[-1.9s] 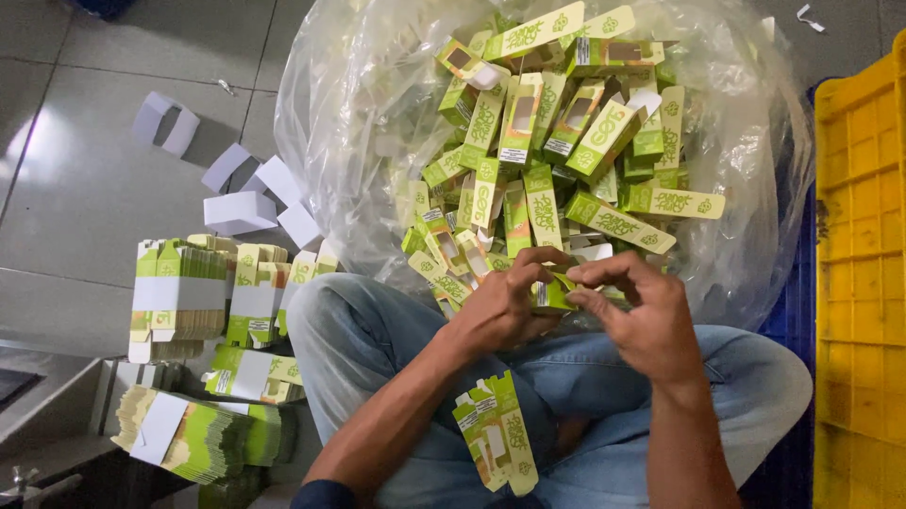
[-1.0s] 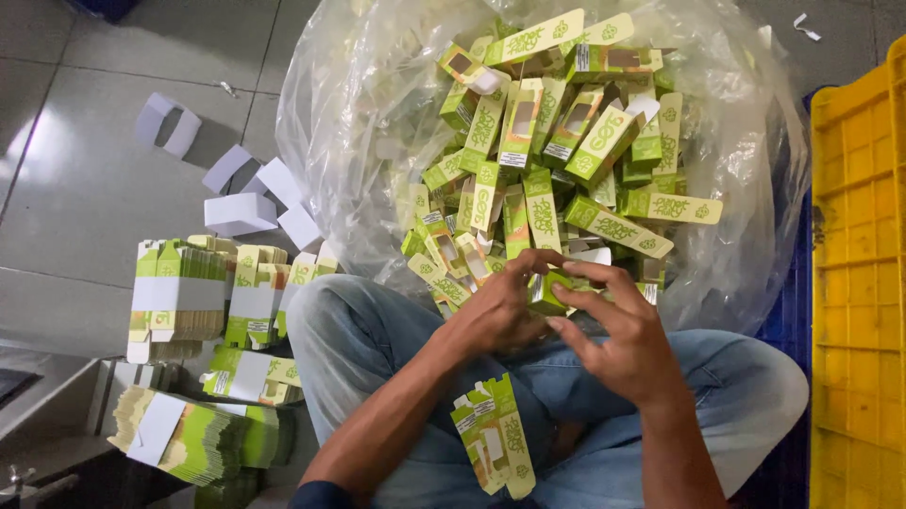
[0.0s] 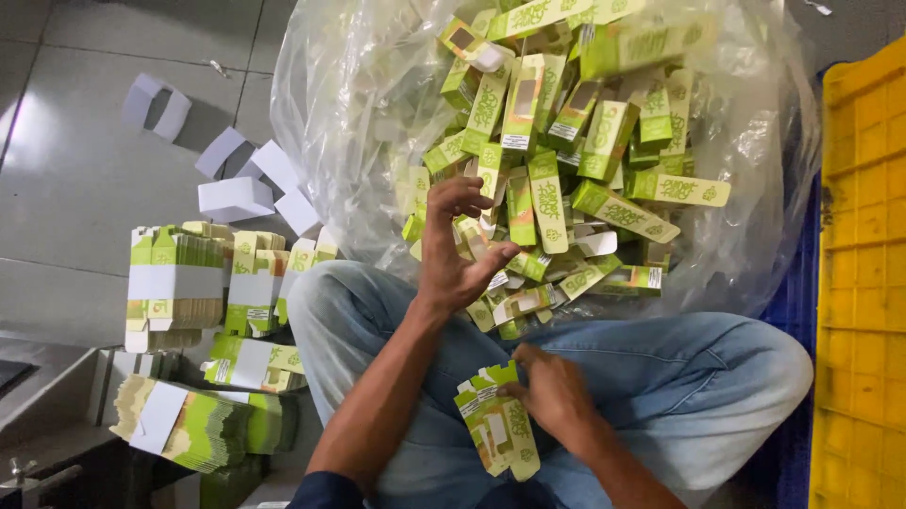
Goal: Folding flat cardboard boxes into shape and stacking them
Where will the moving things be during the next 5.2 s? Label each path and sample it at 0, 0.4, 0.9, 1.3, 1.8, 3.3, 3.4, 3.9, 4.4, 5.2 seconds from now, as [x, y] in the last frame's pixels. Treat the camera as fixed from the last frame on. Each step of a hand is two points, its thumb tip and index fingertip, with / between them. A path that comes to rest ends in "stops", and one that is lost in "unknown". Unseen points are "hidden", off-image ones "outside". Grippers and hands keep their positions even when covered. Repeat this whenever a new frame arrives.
green cardboard box: [510, 417] [523, 417] [553, 258] [558, 272] [569, 270] [570, 277] [570, 269] [701, 87] stops
green cardboard box: hidden hidden [501, 428] [501, 428] [501, 428] [501, 428] [501, 428] [501, 428] [498, 429] [521, 389]
left hand: [518, 244]/[479, 193] [533, 258]/[506, 201] [560, 291]/[539, 222] [555, 278]/[555, 246] [559, 297]/[564, 266] [566, 313]/[559, 252] [569, 306]/[533, 208] [497, 229]/[460, 188] [502, 230]/[465, 194] [525, 251]/[502, 209]
right hand: [504, 392]/[520, 362] [532, 386]/[532, 382] [573, 278]/[579, 274] [572, 279]/[592, 253] [575, 276]/[573, 280] [554, 300]/[573, 253] [583, 294]/[595, 243] [490, 397]/[504, 362] [485, 423]/[501, 363] [556, 361]/[559, 358]

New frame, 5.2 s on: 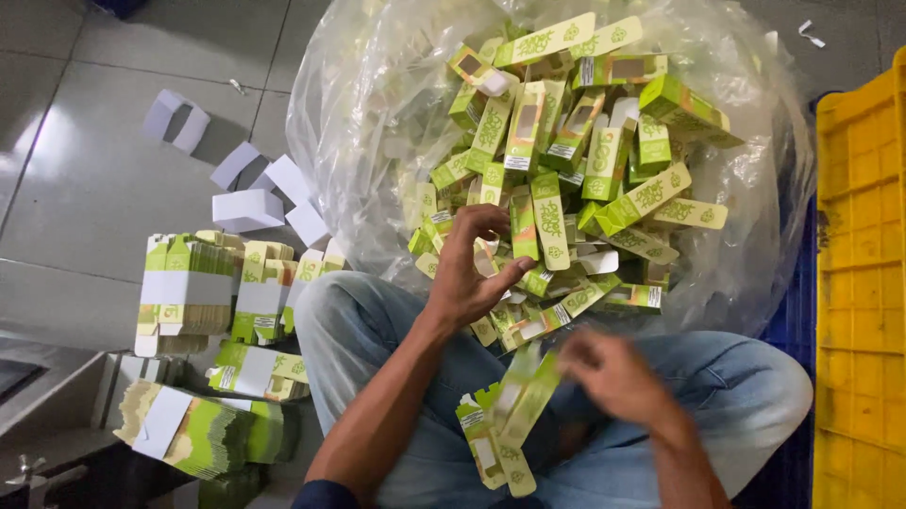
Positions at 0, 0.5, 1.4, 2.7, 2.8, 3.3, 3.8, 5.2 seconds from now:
green cardboard box: [525, 396] [552, 260] [562, 282] [558, 278] [577, 256] [598, 149] stops
green cardboard box: [495, 445] [495, 445] [495, 445] [495, 445] [495, 445] [495, 445] [505, 433] [562, 287]
left hand: [529, 261]/[507, 220] [558, 289]/[537, 239] [560, 305]/[555, 279] [569, 300]/[542, 245] [562, 301]/[495, 208] [513, 240]/[474, 196] [512, 241]/[477, 202] [556, 297]/[549, 267]
right hand: [558, 371]/[562, 369] [565, 276]/[572, 275] [567, 296]/[579, 289] [566, 303]/[571, 273] [608, 279]/[621, 247] [497, 418]/[497, 372] [489, 437]/[499, 385] [561, 289]/[587, 269]

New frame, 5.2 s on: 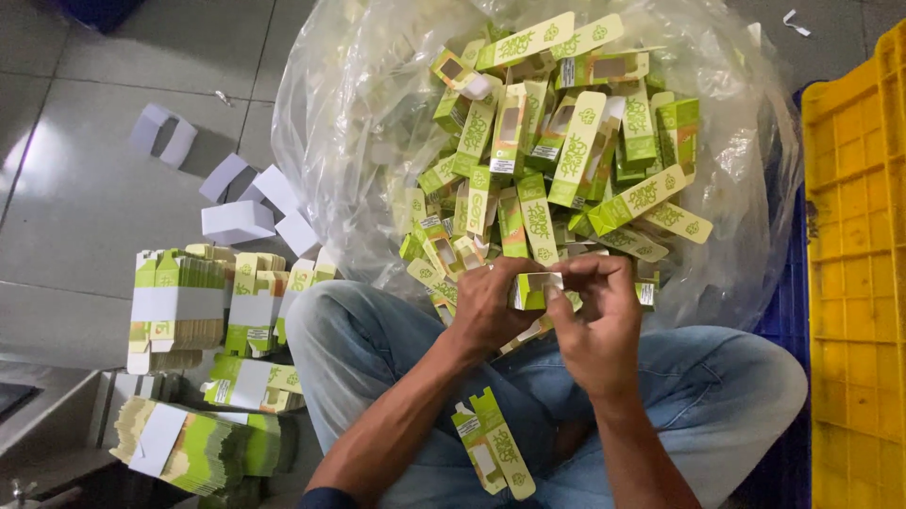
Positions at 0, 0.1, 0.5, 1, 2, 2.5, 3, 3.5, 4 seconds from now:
green cardboard box: [538, 290] [540, 289] [538, 295] [542, 291] [535, 290] [638, 51] stops
left hand: [546, 296]/[537, 267] [545, 300]/[536, 265] [563, 315]/[545, 295] [557, 306]/[531, 281] [559, 322]/[538, 270] [432, 244]/[396, 195] [485, 247]/[453, 214] [487, 247]/[455, 216] [501, 254]/[474, 219]
right hand: [548, 289]/[573, 268] [550, 288]/[568, 276] [551, 303]/[554, 297] [558, 277]/[558, 275] [541, 315]/[555, 275] [572, 309]/[582, 251] [484, 455]/[481, 391] [498, 447]/[489, 400] [516, 430]/[506, 418]

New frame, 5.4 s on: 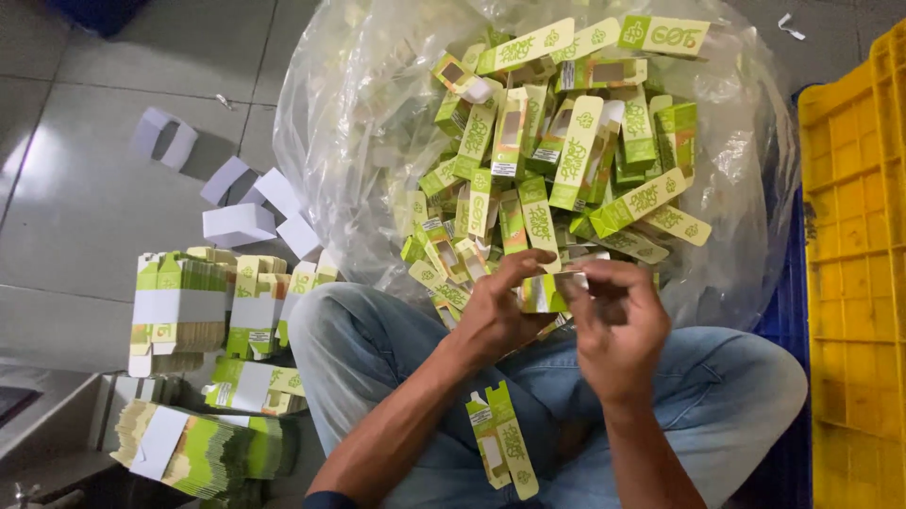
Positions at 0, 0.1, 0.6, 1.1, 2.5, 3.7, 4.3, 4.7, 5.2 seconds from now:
green cardboard box: [552, 291] [553, 289] [553, 303] [552, 297] [667, 97] stops
green cardboard box: [501, 440] [501, 440] [501, 440] [501, 440] [493, 435] [557, 300] [548, 291] [556, 304] [553, 303]
left hand: [559, 306]/[534, 265] [558, 309]/[539, 278] [560, 324]/[553, 293] [562, 318]/[541, 284] [496, 245]/[449, 198] [551, 323]/[559, 273] [563, 309]/[547, 288] [559, 322]/[551, 296] [551, 327]/[546, 290]
right hand: [564, 281]/[587, 273] [571, 287]/[580, 275] [576, 301]/[571, 282] [560, 290]/[565, 285] [491, 431]/[495, 377] [564, 312]/[581, 275] [556, 301]/[554, 293] [565, 314]/[572, 288] [570, 294]/[555, 290]

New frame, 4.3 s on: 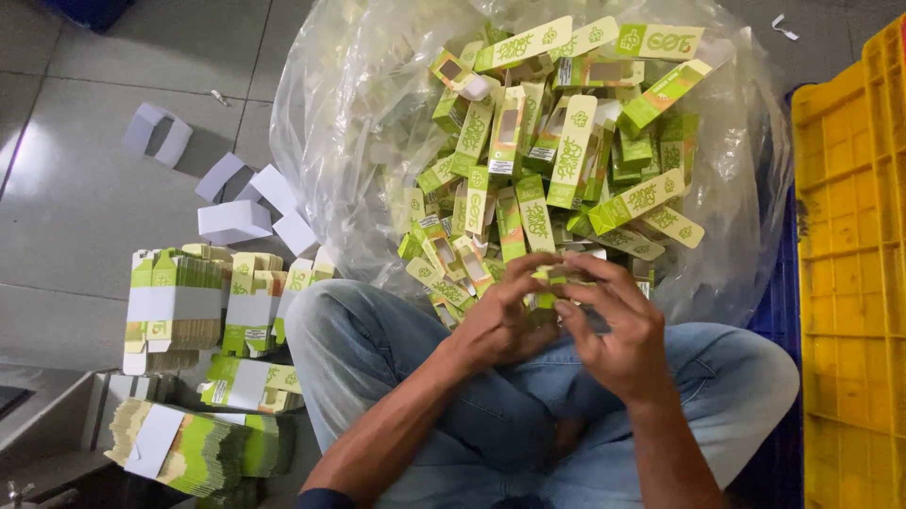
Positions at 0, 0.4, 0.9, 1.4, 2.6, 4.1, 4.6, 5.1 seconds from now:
green cardboard box: [546, 287] [555, 300] [552, 299] [548, 294] [590, 85] hidden hidden hidden
large clear plastic bag of boxes: [531, 161] [531, 161] [531, 161] [531, 161] [553, 159] [677, 173] [624, 184] [619, 151]
left hand: [561, 306]/[546, 284] [557, 319]/[550, 292] [550, 324]/[545, 286] [559, 317]/[536, 286] [396, 304]/[346, 281] outside [167, 21]/outside [366, 252]/[372, 229]
right hand: [555, 297]/[553, 289] [564, 310]/[571, 284] [569, 290]/[554, 287] [556, 315]/[553, 272] [657, 306]/[741, 268] unknown

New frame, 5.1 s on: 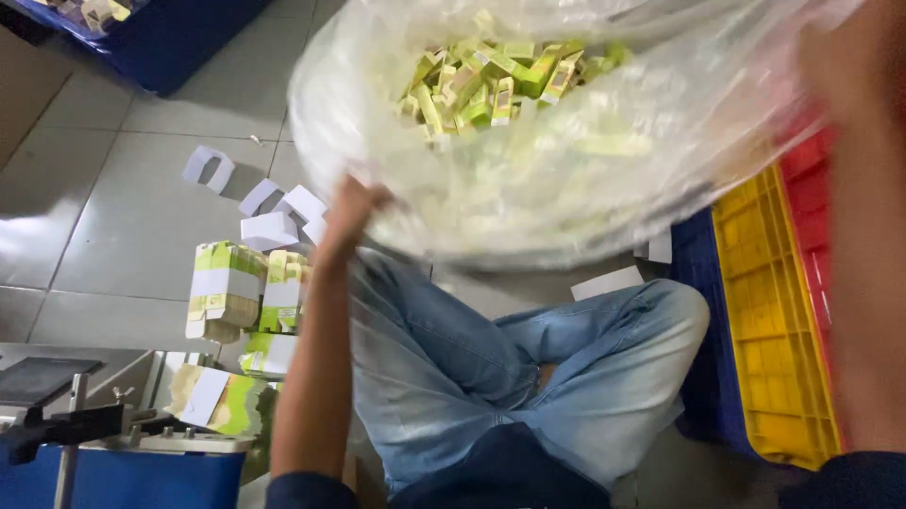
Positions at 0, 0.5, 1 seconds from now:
large clear plastic bag of boxes: [531, 127] [555, 138] [552, 147]
left hand: [376, 202]/[380, 192] [446, 246]/[423, 222] [484, 247]/[464, 214]
right hand: [795, 45]/outside [655, 148]/[684, 86] [576, 236]/[596, 208]

